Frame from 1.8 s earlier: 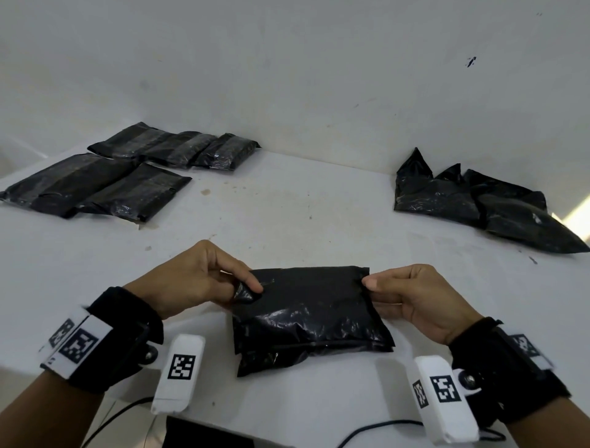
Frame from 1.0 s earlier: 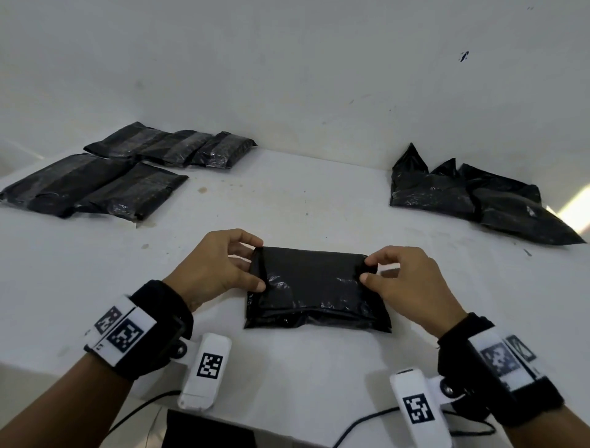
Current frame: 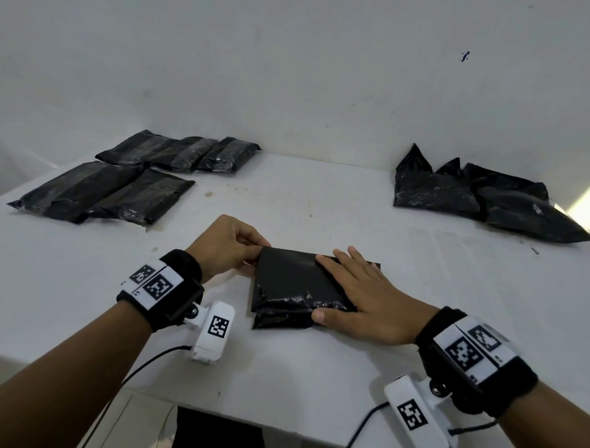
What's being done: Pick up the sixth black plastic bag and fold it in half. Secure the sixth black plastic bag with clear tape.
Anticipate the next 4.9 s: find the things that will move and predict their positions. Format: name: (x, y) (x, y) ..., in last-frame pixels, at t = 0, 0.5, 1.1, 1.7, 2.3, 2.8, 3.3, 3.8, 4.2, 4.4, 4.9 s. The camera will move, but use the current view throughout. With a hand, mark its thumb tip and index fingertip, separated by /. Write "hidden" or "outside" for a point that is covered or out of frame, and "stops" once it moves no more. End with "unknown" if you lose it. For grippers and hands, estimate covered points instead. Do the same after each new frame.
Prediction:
folded black plastic bag: (315, 288) (316, 294) (316, 294) (316, 294) (320, 289) (333, 270) (346, 250) (346, 245) stops
left hand: (261, 253)/(266, 255) (250, 258)/(258, 262) (243, 257)/(242, 262) (248, 249)/(246, 254) (325, 319)/(312, 256) (324, 286)/(346, 241) (339, 253)/(359, 239) (345, 260)/(366, 257) (361, 266)/(369, 258) (364, 270)/(368, 260) (365, 273)/(367, 261)
right hand: (314, 313)/(319, 253) (314, 314)/(318, 253) (313, 316)/(317, 255) (312, 316)/(317, 255) (315, 318)/(322, 250) (351, 288)/(345, 248) (409, 225)/(403, 218) (410, 235)/(410, 229) (413, 234)/(412, 226) (413, 233)/(412, 231) (415, 232)/(415, 232)

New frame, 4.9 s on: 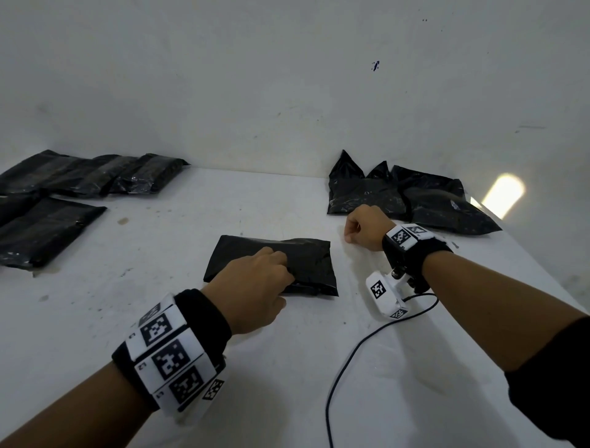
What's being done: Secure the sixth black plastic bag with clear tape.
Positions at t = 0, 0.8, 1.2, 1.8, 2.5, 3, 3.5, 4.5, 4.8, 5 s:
strip of clear tape: hidden hidden hidden (375, 264) (352, 255) (307, 269) (289, 253) (267, 258) stops
left hand: (292, 294)/(296, 279) (291, 292)/(296, 279) (292, 301)/(287, 286) (292, 304)/(290, 292) (301, 314)/(303, 283) (265, 334)/(286, 326) (254, 282)/(251, 301) (198, 259)/(193, 262) (211, 262)/(203, 271) (207, 258)/(200, 265)
right hand: (349, 239)/(348, 239) (352, 232)/(353, 228) (365, 237)/(360, 244) (379, 215)/(374, 224) (375, 144)/(367, 160) (371, 149)/(367, 154) (366, 203)/(364, 207) (330, 255)/(344, 246) (336, 255)/(352, 244) (336, 261)/(351, 249)

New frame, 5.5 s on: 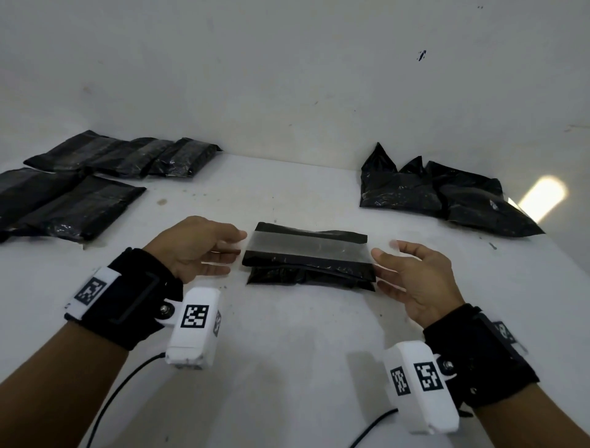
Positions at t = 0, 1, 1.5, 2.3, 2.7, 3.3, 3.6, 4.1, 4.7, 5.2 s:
folded black plastic bag: (310, 257) (310, 257) (310, 257) (310, 257) (310, 257) (310, 257) (310, 257) (324, 258) (325, 258) (329, 244)
strip of clear tape: (309, 248) (310, 254) (312, 262) (314, 268) (314, 269) (314, 268) (314, 267) (323, 271) (324, 273) (328, 264)
left hand: (245, 237)/(243, 238) (250, 243)/(241, 242) (252, 252)/(247, 255) (255, 265)/(247, 270) (260, 263)/(249, 272) (263, 257)/(236, 249) (316, 243)/(302, 205) (331, 279)/(327, 248) (323, 285)/(331, 256) (332, 277)/(347, 234)
right hand: (372, 249)/(387, 237) (377, 257)/(391, 246) (378, 267)/(393, 254) (378, 272)/(394, 261) (375, 277)/(390, 263) (370, 275)/(391, 262) (376, 272)/(394, 261) (377, 277)/(394, 262) (379, 265)/(377, 262) (373, 260)/(361, 250)

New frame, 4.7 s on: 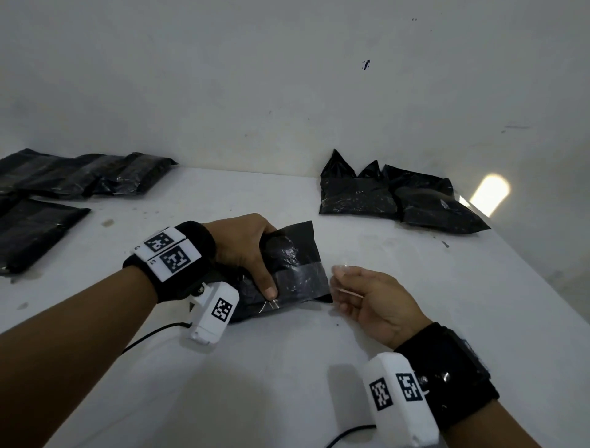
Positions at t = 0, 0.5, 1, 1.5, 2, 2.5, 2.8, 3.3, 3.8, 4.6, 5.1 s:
folded black plastic bag: (274, 273) (270, 260) (262, 258) (243, 252) (244, 239) (276, 206) (280, 206) (276, 196) (276, 199) (245, 282) (246, 294)
strip of clear tape: (278, 286) (278, 279) (270, 276) (252, 269) (250, 258) (276, 217) (276, 217) (273, 210) (274, 213) (243, 288) (243, 301)
left hand: (274, 300)/(283, 270) (275, 294)/(290, 249) (272, 294)/(291, 243) (263, 283)/(273, 234) (246, 244)/(236, 173) (180, 192)/(206, 220) (201, 215)/(201, 218) (200, 204)/(208, 209) (200, 205)/(209, 215) (193, 293)/(187, 305) (197, 303)/(175, 331)
right hand: (333, 274)/(331, 271) (321, 271)/(312, 261) (312, 268)/(305, 260) (283, 253)/(284, 253) (287, 232)/(278, 228) (317, 211)/(304, 207) (321, 211)/(308, 207) (321, 213)/(305, 202) (314, 215)/(301, 204) (273, 277)/(292, 298) (265, 291)/(318, 331)

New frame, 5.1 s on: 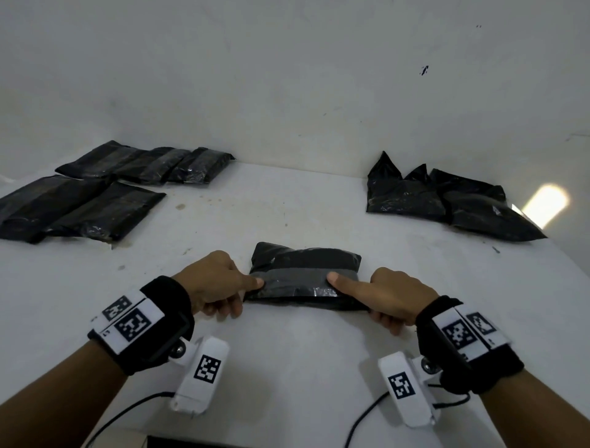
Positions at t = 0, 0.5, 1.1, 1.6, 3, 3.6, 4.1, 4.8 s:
left hand: (262, 279)/(242, 301) (310, 269)/(301, 233) (309, 285)/(296, 243) (292, 295)/(294, 244) (270, 265)/(263, 235) (290, 315)/(301, 266) (286, 321)/(287, 271) (286, 311)/(286, 273)
right hand: (326, 273)/(370, 315) (311, 272)/(311, 234) (309, 288)/(314, 246) (318, 294)/(315, 247) (331, 268)/(325, 223) (319, 317)/(314, 269) (327, 319)/(315, 268) (324, 310)/(310, 269)

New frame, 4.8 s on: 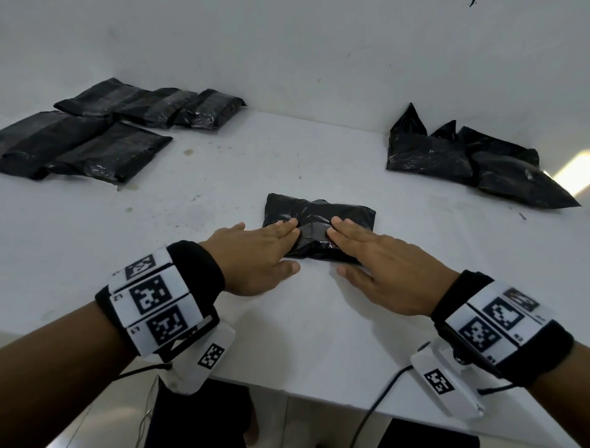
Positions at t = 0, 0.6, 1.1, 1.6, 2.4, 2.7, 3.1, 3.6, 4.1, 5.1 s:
left hand: (299, 261)/(299, 225) (326, 284)/(325, 227) (317, 286)/(326, 224) (308, 297)/(312, 227) (322, 238)/(296, 228) (296, 244)/(306, 230) (286, 228)/(294, 213) (290, 249)/(290, 232) (266, 255)/(286, 232) (308, 228)/(267, 229)
right hand: (338, 263)/(326, 222) (347, 267)/(342, 211) (355, 282)/(351, 223) (331, 290)/(330, 225) (321, 233)/(328, 230) (342, 245)/(323, 229) (339, 231)/(330, 226) (348, 254)/(337, 235) (380, 255)/(341, 239) (331, 227)/(359, 241)

